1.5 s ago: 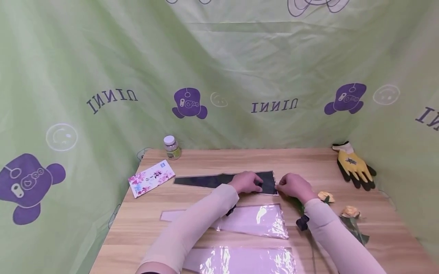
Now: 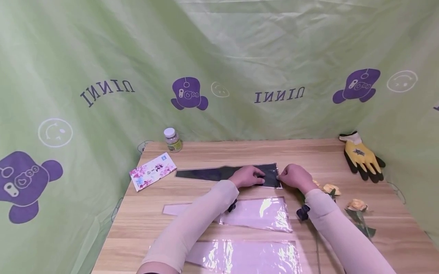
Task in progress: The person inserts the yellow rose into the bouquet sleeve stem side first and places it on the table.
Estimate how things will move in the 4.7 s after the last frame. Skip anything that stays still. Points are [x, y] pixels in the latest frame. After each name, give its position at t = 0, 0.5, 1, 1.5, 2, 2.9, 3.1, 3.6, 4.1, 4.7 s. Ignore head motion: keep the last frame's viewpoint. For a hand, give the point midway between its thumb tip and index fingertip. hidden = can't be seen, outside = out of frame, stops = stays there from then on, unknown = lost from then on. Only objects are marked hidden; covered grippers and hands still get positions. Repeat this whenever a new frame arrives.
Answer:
yellow rose: [313, 194] [313, 194] [313, 194] [313, 194] [313, 194] [310, 203] [309, 202] [313, 175] [325, 154] [318, 158]
left hand: [266, 179] [266, 177] [261, 163] [265, 168] [263, 169] [264, 169] [264, 169] [266, 170] stops
right hand: [283, 181] [274, 175] [271, 173] [265, 176] [303, 167] [313, 201] [313, 202] [314, 171] [334, 153] [326, 156]

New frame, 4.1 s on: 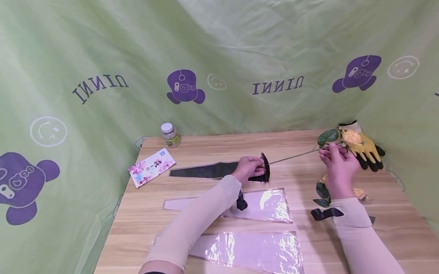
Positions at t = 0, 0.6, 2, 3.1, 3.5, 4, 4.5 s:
yellow rose: [325, 147] [319, 150] [307, 152] [297, 153] [297, 153] [290, 154] [291, 157]
right hand: [334, 145] [325, 147] [314, 151] [305, 152] [304, 154] [297, 156] [295, 157]

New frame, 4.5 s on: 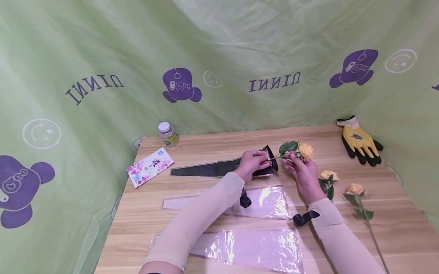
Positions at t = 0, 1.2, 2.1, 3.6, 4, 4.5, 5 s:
yellow rose: [286, 155] [283, 156] [278, 156] [272, 159] [275, 161] [262, 161] [244, 163]
left hand: [270, 156] [273, 156] [274, 153] [276, 155] [278, 155] stops
right hand: [292, 154] [290, 156] [287, 160] [287, 158] [286, 160] [283, 157] [280, 162]

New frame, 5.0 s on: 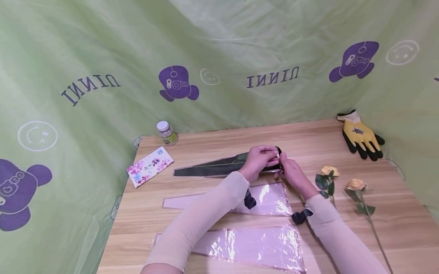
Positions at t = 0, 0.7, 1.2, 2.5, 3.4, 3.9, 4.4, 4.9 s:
black bouquet sleeve: [228, 166] [225, 165] [218, 165] [229, 163] stops
pink bouquet sleeve: [237, 208] [237, 208] [237, 208] [237, 208] [225, 188] [225, 187] [223, 190] [224, 191]
left hand: [279, 151] [266, 150] [253, 156] [259, 207] [250, 206] [251, 206] [260, 178] [272, 184]
right hand: [279, 160] [280, 154] [275, 160] [286, 180] [284, 189] [282, 185] [280, 185] [275, 188]

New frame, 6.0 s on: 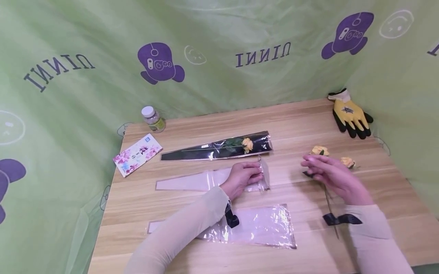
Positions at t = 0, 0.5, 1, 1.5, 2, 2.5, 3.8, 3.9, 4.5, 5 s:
yellow rose: [319, 158] [319, 158] [316, 171] [315, 138] [319, 136] [307, 142] [290, 154] [292, 154] [287, 158] [285, 158]
left hand: [262, 169] [262, 168] [263, 168] [264, 168] [266, 168] [266, 168] [269, 166] stops
right hand: [307, 161] [328, 175] [322, 173] [321, 141] [325, 138] [311, 144] [295, 156] [296, 155] [290, 160] [288, 161]

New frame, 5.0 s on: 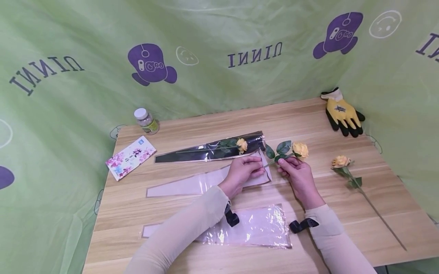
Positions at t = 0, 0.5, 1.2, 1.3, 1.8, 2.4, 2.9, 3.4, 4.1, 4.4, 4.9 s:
yellow rose: [276, 159] [273, 160] [268, 162] [268, 162] [267, 162] [263, 164] [261, 164] [260, 167] [262, 167] [260, 169] [257, 171]
right hand: [282, 161] [284, 159] [276, 164] [275, 165] [288, 157] [284, 163] [281, 160] [279, 167] [284, 167] [278, 168] [271, 169]

